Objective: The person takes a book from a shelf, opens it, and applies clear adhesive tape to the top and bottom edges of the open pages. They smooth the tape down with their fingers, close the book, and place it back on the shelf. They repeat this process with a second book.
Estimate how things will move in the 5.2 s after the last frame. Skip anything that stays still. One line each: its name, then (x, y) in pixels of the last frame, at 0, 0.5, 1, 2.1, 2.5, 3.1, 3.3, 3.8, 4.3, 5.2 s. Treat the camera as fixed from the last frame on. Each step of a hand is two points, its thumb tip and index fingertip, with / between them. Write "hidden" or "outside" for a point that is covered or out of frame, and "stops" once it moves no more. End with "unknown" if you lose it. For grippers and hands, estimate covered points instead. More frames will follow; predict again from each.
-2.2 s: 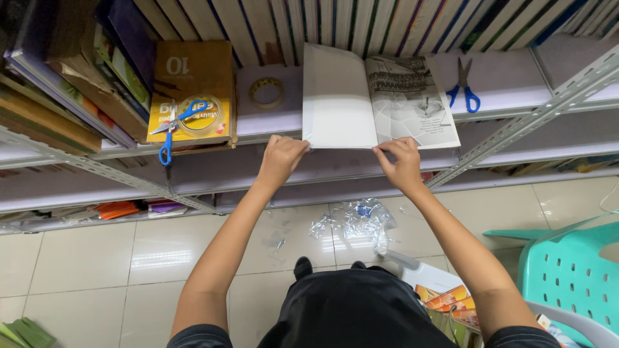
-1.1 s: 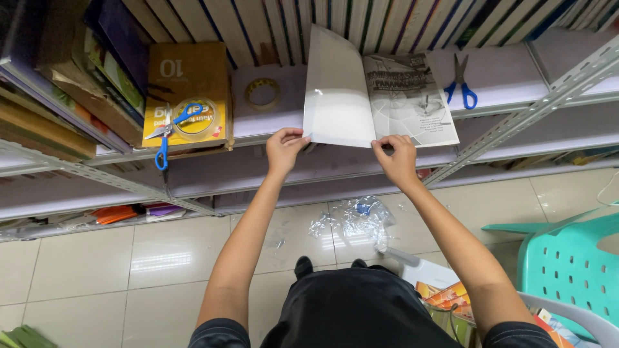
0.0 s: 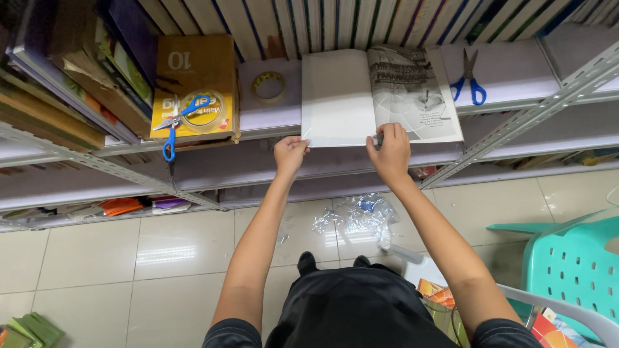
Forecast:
left hand: (307, 140)/(305, 138) (308, 141)/(302, 131) (309, 139)/(307, 138) (305, 140)/(311, 139) (315, 144)/(311, 138) (317, 145)/(311, 136) (321, 145)/(312, 138) (319, 148)/(311, 144) (328, 145)/(317, 145) (323, 147)/(312, 139)
right hand: (371, 138)/(379, 135) (356, 151)/(361, 143) (363, 151)/(357, 141) (364, 150)/(357, 140) (365, 148)/(357, 139) (348, 141)/(356, 140) (343, 134)/(355, 135) (289, 136)/(296, 142) (290, 133)/(295, 134) (314, 116)/(325, 123)

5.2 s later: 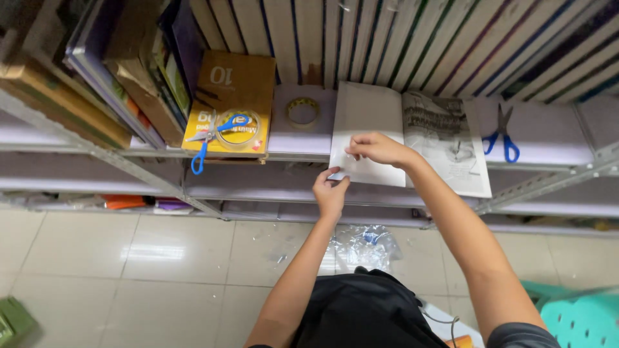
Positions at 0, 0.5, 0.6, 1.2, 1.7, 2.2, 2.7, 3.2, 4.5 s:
left hand: (348, 178)/(338, 168) (348, 172)/(336, 164) (347, 171)/(336, 164) (343, 168)/(338, 169) (352, 167)/(339, 169) (350, 167)/(338, 168) (349, 169)/(336, 170) (346, 170)/(334, 169) (329, 153)/(329, 148)
right hand: (348, 149)/(357, 157) (361, 166)/(374, 170) (359, 170)/(369, 175) (359, 163)/(366, 169) (358, 166)/(363, 170) (361, 168)/(367, 166) (380, 176)/(394, 159) (376, 198)/(365, 171) (391, 160)/(391, 141)

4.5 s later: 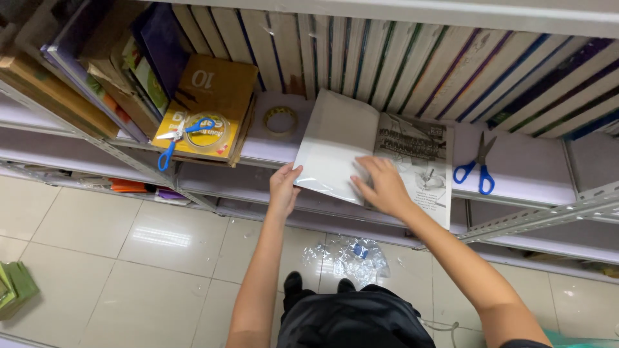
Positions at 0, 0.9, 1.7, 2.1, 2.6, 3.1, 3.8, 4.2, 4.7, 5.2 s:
orange paperback book with clear plastic cover: (376, 157) (381, 160) (400, 159) (407, 167) (406, 167) (406, 171) (392, 172) (394, 169) (407, 174) (399, 168)
left hand: (298, 167)/(301, 161) (322, 150)/(326, 139) (376, 132)/(386, 107) (455, 175)/(441, 161) (431, 179)/(420, 161) (401, 176)/(392, 155) (412, 161)/(411, 167) (405, 156)/(404, 165) (402, 156)/(399, 167) (382, 142)/(378, 133)
right hand: (354, 180)/(357, 161) (325, 110)/(332, 100) (397, 175)/(412, 162) (437, 202)/(439, 205) (437, 191)/(431, 191) (436, 196)/(428, 191) (403, 186)/(410, 168) (440, 177)/(425, 172) (442, 175)/(424, 173) (431, 187)/(434, 176)

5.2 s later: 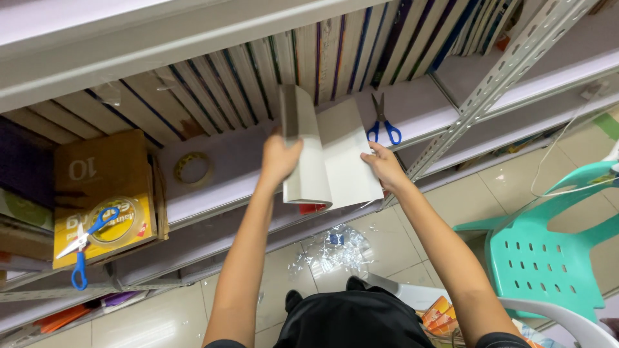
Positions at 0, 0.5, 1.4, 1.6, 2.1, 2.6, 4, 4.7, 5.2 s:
orange paperback book with clear plastic cover: (327, 155) (307, 166) (303, 168) (302, 168) (303, 170) stops
blue-handled scissors with dark blades: (381, 119) (381, 119) (381, 119) (381, 119) (384, 113) (400, 111) (405, 106) stops
left hand: (299, 141)/(292, 134) (234, 171)/(236, 168) (260, 160)/(249, 155) (319, 145)/(299, 126) (345, 152)/(320, 130) (346, 158)/(347, 136) (347, 160)/(359, 123) (346, 161)/(358, 119) (347, 162)/(354, 119)
right hand: (361, 155)/(358, 144) (368, 154)/(362, 149) (368, 161)/(362, 160) (367, 162)/(363, 163) (378, 140)/(381, 143) (396, 131)/(397, 123) (360, 114)/(364, 112) (361, 115)/(364, 105) (361, 118)/(355, 103)

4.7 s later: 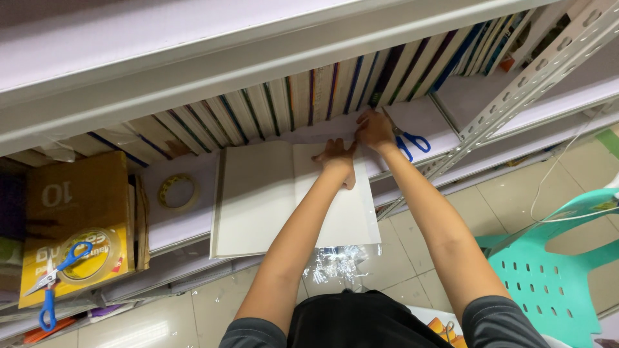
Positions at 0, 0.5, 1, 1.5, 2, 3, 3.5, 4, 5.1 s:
left hand: (341, 185)/(354, 141) (342, 186)/(350, 140) (343, 187)/(348, 142) (342, 186)/(351, 138) (342, 185)/(355, 142) (333, 151)/(333, 136) (314, 147)/(319, 130) (314, 152)/(319, 136) (310, 152)/(312, 151)
right hand: (357, 136)/(360, 125) (356, 139)/(351, 124) (357, 140)/(356, 135) (359, 138)/(358, 131) (362, 141)/(355, 139) (358, 135)/(357, 132) (362, 135)/(361, 131) (362, 130)/(359, 127) (368, 148)/(361, 140)

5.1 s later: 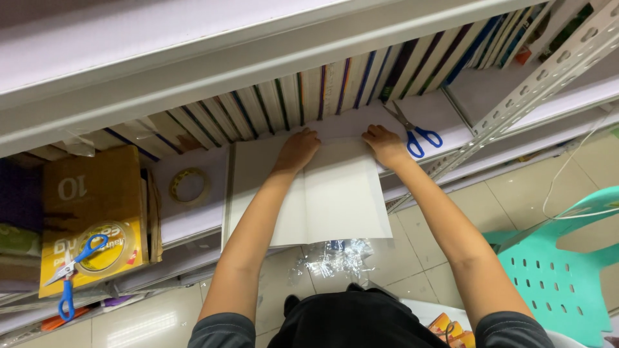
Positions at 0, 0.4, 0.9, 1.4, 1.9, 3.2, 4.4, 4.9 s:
orange paperback book with clear plastic cover: (305, 191) (303, 191) (299, 193) (302, 191) (298, 192) (299, 191) (302, 190) (311, 178)
left hand: (313, 147)/(315, 147) (340, 157)/(349, 136) (338, 160)/(347, 143) (338, 159)/(347, 144) (337, 159)/(353, 140) (333, 158)/(331, 139) (324, 167)/(312, 152) (232, 224)/(224, 216)
right hand: (371, 144)/(364, 136) (369, 144)/(364, 137) (366, 142)/(361, 138) (377, 153)/(365, 143) (366, 141)/(364, 135) (369, 153)/(358, 143) (345, 158)/(356, 145) (335, 155)/(361, 132)

